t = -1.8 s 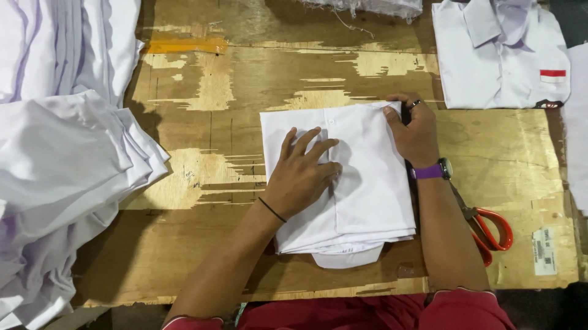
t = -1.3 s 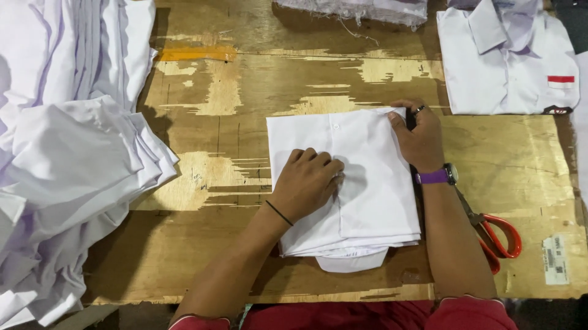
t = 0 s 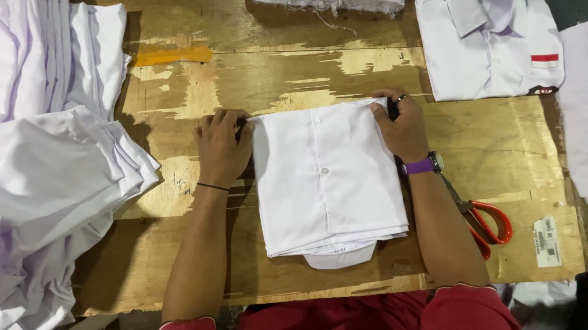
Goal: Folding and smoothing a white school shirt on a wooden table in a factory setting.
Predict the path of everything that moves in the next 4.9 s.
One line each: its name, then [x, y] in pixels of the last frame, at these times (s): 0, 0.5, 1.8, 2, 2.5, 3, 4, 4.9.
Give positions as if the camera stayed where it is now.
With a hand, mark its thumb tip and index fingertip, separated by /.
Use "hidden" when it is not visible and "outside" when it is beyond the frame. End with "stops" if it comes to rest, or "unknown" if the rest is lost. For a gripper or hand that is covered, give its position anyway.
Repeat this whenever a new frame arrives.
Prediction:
white school shirt with badge: [329, 181] [329, 181] [323, 186] [322, 185] [322, 188] [324, 188] [320, 203] [318, 204]
left hand: [250, 127]/[247, 122] [250, 127]/[247, 120] [320, 164]/[310, 124] [324, 169]/[316, 127] [323, 168]/[316, 131] [264, 124]/[263, 117] [254, 282]/[260, 282] [261, 191]/[244, 180]
right hand: [373, 104]/[375, 94] [373, 104]/[374, 95] [318, 157]/[314, 128] [321, 154]/[324, 117] [327, 152]/[327, 118] [372, 128]/[373, 112] [389, 272]/[390, 269] [378, 201]/[388, 193]

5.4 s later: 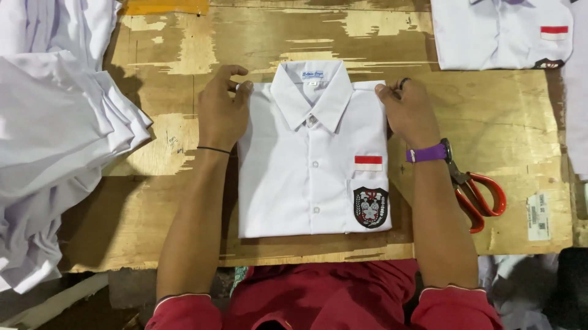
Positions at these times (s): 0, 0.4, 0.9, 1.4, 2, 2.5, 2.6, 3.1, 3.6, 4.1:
left hand: [246, 85]/[245, 74] [247, 82]/[244, 79] [271, 102]/[265, 87] [262, 91]/[261, 88] [260, 88]/[250, 85] [246, 75]/[250, 86] [250, 75]/[245, 66] [247, 87]/[249, 59] [290, 71]/[287, 69] [279, 65]/[286, 66]
right hand: [381, 88]/[383, 93] [377, 88]/[383, 88] [323, 121]/[322, 105] [296, 113]/[300, 90] [301, 121]/[305, 101] [296, 125]/[301, 102] [291, 123]/[298, 98] [287, 112]/[292, 85] [342, 77]/[345, 73] [333, 61]/[336, 52]

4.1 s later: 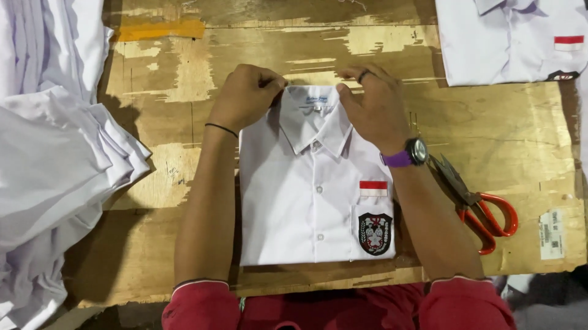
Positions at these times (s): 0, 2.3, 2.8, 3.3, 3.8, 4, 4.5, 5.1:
white school shirt with badge: [317, 181] [318, 182] [319, 180] [321, 169] stops
left hand: [279, 88]/[286, 87] [284, 100]/[290, 99] [249, 112]/[245, 115] [243, 104]/[238, 111] [255, 101]/[244, 86] [274, 115]/[265, 96] [239, 130]/[233, 134] [262, 147]/[248, 117]
right hand: [336, 84]/[339, 73] outside [385, 112]/[391, 120] [385, 97]/[389, 100] [379, 109]/[373, 95] [371, 115]/[358, 100] [391, 111]/[402, 134] [379, 118]/[395, 113]

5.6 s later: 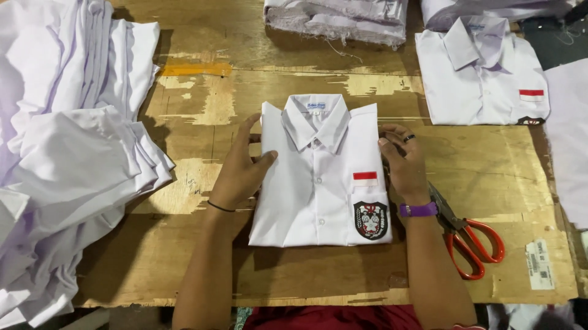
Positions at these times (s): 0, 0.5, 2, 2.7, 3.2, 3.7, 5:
white school shirt with badge: [320, 174] [330, 164] [320, 166] stops
left hand: [273, 152]/[255, 115] [278, 135]/[277, 117] [259, 137]/[247, 115] [261, 140]/[252, 111] [258, 140]/[255, 113] [260, 140]/[258, 114] [260, 140]/[261, 121]
right hand: [382, 139]/[385, 126] [389, 148]/[370, 118] [384, 145]/[373, 133] [381, 146]/[372, 134] stops

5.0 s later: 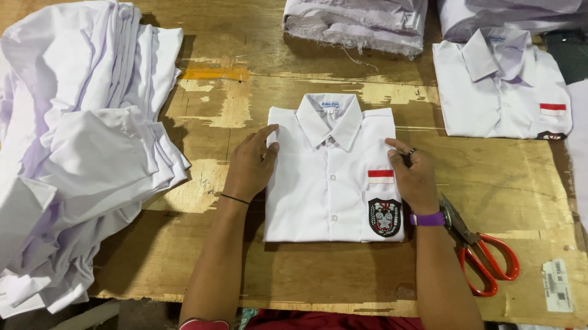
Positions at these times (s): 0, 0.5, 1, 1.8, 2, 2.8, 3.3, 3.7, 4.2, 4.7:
left hand: [275, 145]/[276, 127] [275, 146]/[277, 128] [275, 146]/[276, 129] [276, 147]/[277, 129] [275, 146]/[276, 129] [274, 146]/[275, 129] [275, 146]/[276, 128] [275, 147]/[275, 128] [276, 149]/[274, 128] [280, 147]/[263, 124]

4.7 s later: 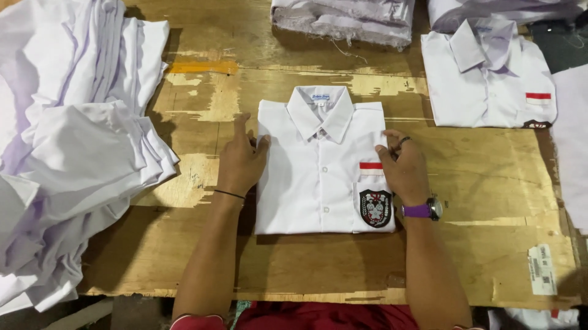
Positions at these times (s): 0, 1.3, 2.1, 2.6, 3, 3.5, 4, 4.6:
left hand: [268, 140]/[250, 117] [323, 165]/[297, 131] [309, 113]/[285, 97] [322, 172]/[308, 137] [326, 194]/[311, 166] [318, 202]/[299, 170] [345, 212]/[341, 181] [318, 202]/[308, 169]
right hand: [380, 146]/[384, 135] [335, 165]/[355, 139] [338, 117]/[358, 97] [342, 162]/[353, 133] [330, 194]/[338, 166] [342, 196]/[345, 169] [347, 197]/[356, 169] [332, 198]/[341, 164]

